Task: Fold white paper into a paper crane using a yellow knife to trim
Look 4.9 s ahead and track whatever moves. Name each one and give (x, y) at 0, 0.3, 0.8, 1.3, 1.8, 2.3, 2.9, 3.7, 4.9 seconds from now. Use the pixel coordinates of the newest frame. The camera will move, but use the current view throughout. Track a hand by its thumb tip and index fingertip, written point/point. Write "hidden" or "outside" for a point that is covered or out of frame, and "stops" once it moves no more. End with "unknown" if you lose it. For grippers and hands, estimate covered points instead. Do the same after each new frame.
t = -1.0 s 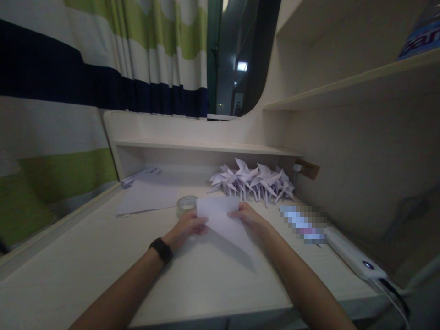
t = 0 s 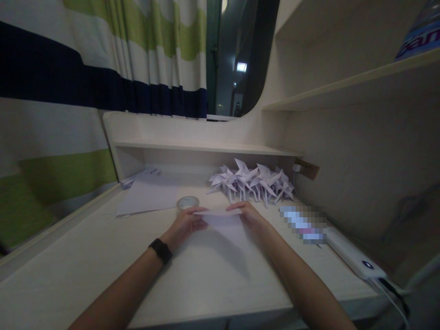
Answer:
folded white paper sheet: (221, 219) (220, 218) (207, 236) (201, 252) (212, 223) (212, 216) (211, 216) (213, 223) (209, 235)
left hand: (206, 216)/(207, 211) (202, 210)/(202, 206) (205, 208)/(205, 216) (213, 223)/(213, 227) (207, 207)/(210, 212) (211, 218)/(212, 218) (210, 216)/(209, 219) (212, 218)/(209, 225) (214, 220)/(212, 224)
right hand: (232, 215)/(227, 210) (230, 212)/(225, 208) (224, 215)/(221, 220) (211, 222)/(214, 219) (222, 205)/(228, 208) (218, 210)/(219, 208) (218, 213)/(217, 212) (223, 206)/(222, 211) (217, 210)/(221, 221)

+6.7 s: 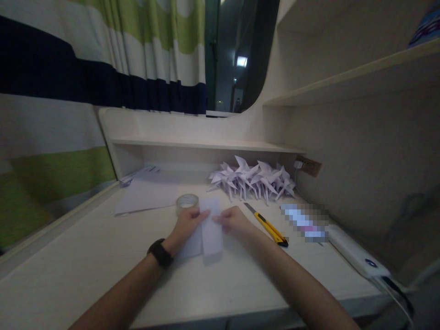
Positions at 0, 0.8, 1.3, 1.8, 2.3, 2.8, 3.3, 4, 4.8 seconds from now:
folded white paper sheet: (208, 231) (207, 230) (205, 226) (204, 225) (203, 224) (202, 222) (201, 220) (200, 221) (211, 241)
right hand: (213, 218)/(221, 227) (212, 222)/(219, 230) (211, 218)/(221, 229) (210, 218)/(220, 229) (211, 217)/(221, 229) (211, 218)/(221, 229) (210, 218)/(221, 228) (211, 218)/(217, 229) (217, 211)/(220, 218)

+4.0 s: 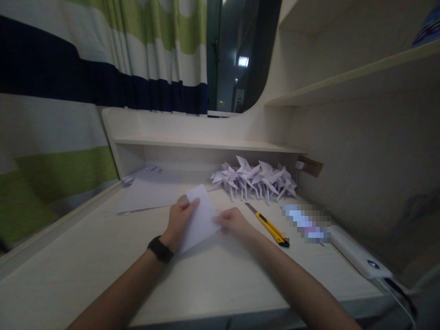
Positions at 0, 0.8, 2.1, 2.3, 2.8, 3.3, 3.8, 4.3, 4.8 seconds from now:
folded white paper sheet: (201, 220) (212, 240) (212, 239) (213, 237) (219, 249) (222, 248) (223, 250) (222, 250) (218, 241)
left hand: (200, 200)/(199, 208) (216, 218)/(211, 226) unknown
right hand: (213, 217)/(218, 228) (218, 210)/(222, 217) (219, 209)/(220, 215) (219, 209)/(221, 213) (217, 220)/(218, 222) (218, 221)/(219, 222) (218, 224)/(218, 226) (218, 225)/(219, 227) (221, 221)/(221, 222)

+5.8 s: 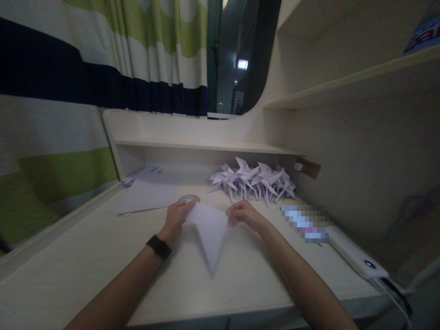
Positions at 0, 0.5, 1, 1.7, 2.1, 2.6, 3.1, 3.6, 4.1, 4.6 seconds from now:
folded white paper sheet: (210, 229) (222, 222) (222, 232) (232, 223) (229, 224) (221, 232) (218, 234) (217, 234) (222, 238) (218, 225)
left hand: (197, 202)/(196, 206) (206, 211)/(204, 217) (213, 221)/(212, 229) (210, 219)/(209, 226) (209, 217)/(209, 223) (208, 215)/(205, 222) (207, 213)/(204, 220) (207, 213)/(205, 220) (211, 218)/(210, 223) (212, 219)/(211, 217)
right hand: (229, 214)/(226, 215) (229, 204)/(231, 206) (224, 211)/(226, 214) (234, 203)/(238, 206) (230, 205)/(234, 209) (232, 215)/(231, 218) (236, 217)/(234, 218) (235, 218)/(231, 219) (226, 222)/(227, 224) (222, 211)/(222, 210)

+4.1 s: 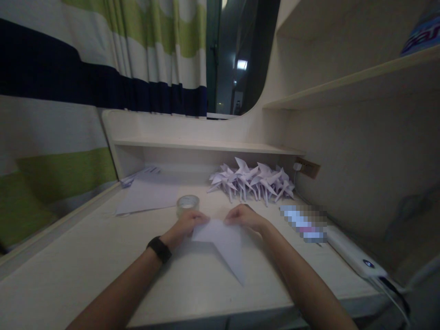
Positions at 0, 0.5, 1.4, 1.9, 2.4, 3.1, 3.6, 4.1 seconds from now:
folded white paper sheet: (221, 238) (217, 225) (214, 234) (209, 235) (208, 229) (207, 217) (218, 217) (217, 223)
left hand: (211, 218)/(209, 223) (211, 220)/(210, 217) (211, 217)/(210, 210) (211, 215)/(209, 218) (209, 213)/(210, 213) (202, 206)/(201, 202) (197, 205)/(198, 206) (207, 212)/(205, 215)
right hand: (225, 223)/(226, 224) (222, 211)/(221, 211) (218, 218)/(218, 220) (218, 216)/(215, 220) (222, 208)/(224, 213) (218, 216)/(216, 211) (233, 212)/(227, 207) (232, 205)/(225, 206)

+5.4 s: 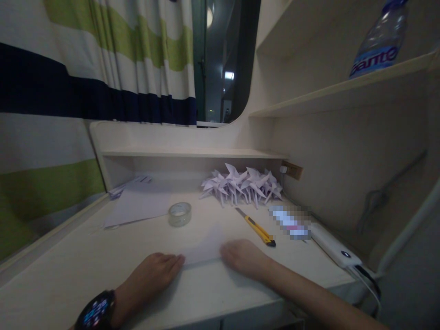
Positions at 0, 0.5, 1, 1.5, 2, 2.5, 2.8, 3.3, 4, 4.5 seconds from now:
folded white paper sheet: (203, 250) (210, 241) (215, 237) stops
yellow utility knife: (257, 228) (257, 228) (257, 228) (257, 228) (257, 228) (257, 228) (251, 226) (238, 236) (233, 244) (226, 247)
right hand: (226, 257)/(225, 257) (224, 257)/(224, 256) (223, 256)/(224, 256) (228, 244)/(226, 240) (225, 250)/(222, 247) (247, 229)/(248, 220) (257, 228)/(259, 228) (252, 239)/(243, 235) (246, 246)/(239, 244) (234, 250)/(231, 245)

